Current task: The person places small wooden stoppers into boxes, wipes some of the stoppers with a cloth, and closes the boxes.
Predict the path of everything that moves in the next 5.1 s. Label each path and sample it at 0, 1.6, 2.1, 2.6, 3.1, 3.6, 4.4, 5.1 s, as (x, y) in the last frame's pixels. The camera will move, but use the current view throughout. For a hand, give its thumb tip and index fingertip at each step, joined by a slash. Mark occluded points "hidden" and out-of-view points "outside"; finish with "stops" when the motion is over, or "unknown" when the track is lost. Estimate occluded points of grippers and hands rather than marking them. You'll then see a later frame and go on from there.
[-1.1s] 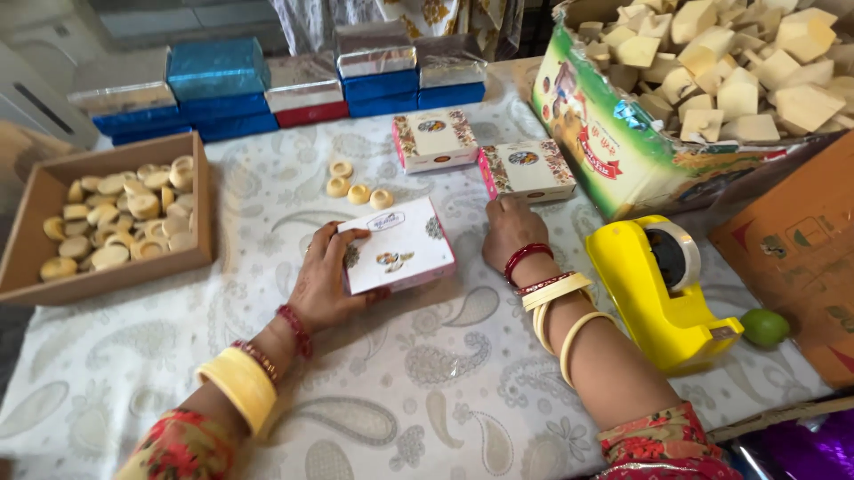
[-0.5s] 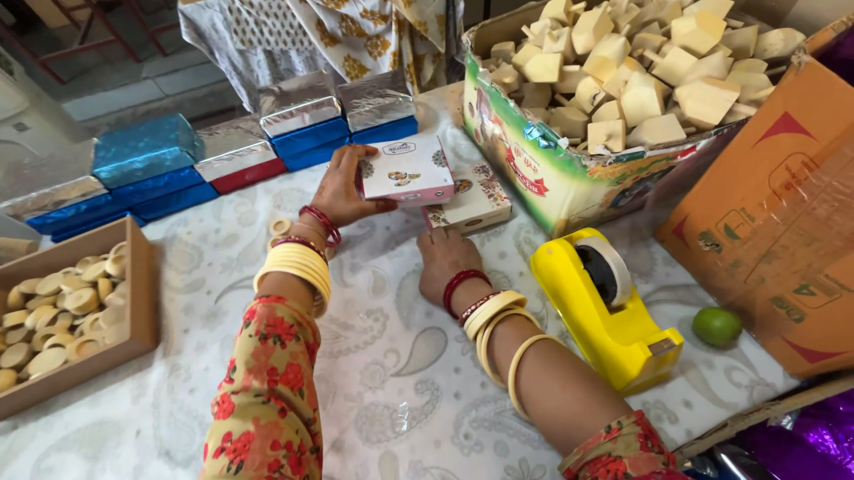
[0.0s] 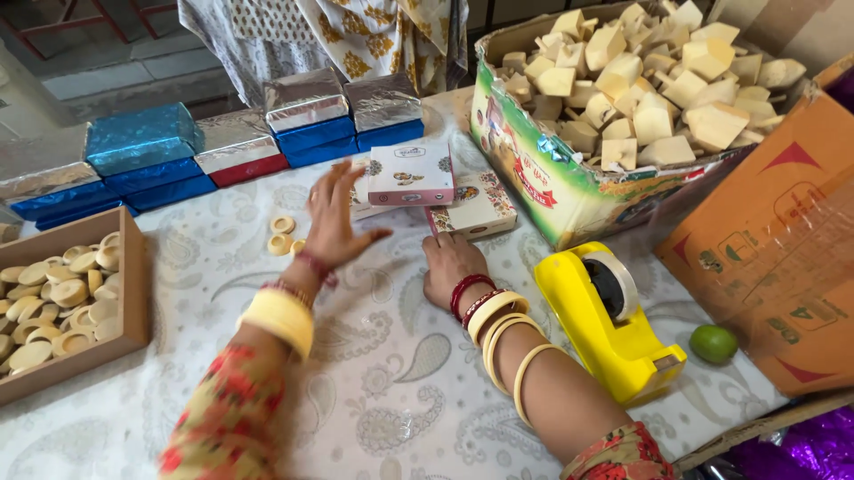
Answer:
blue and silver foil sheet: hidden hidden (704, 453) outside (470, 397) (417, 396) (412, 358) (467, 399)
right hand: (434, 271)/(432, 251) (647, 445)/(643, 429) (669, 478)/(662, 479) outside (356, 417)/(338, 412) (368, 319)/(354, 296) (374, 298)/(383, 297) (505, 330)/(466, 302)

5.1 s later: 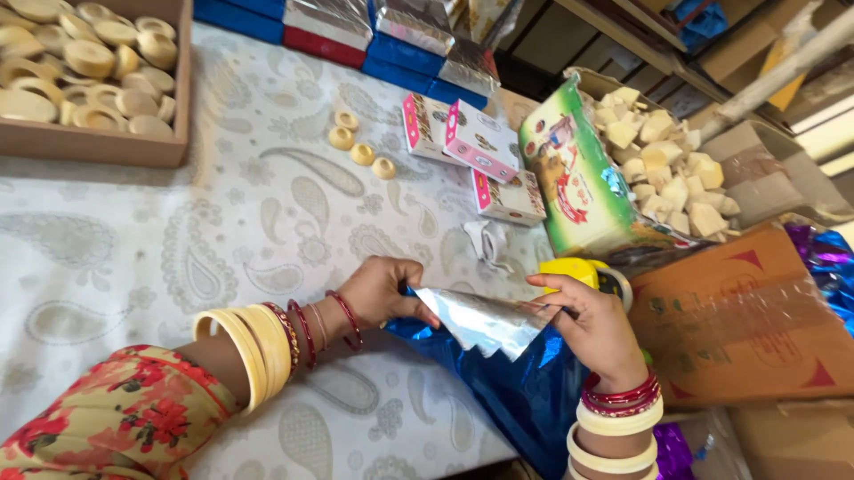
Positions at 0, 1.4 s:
blue and silver foil sheet: (500, 360) (541, 436)
left hand: (432, 316)/(398, 296) (505, 314)/(532, 299)
right hand: (556, 315)/(532, 280) outside

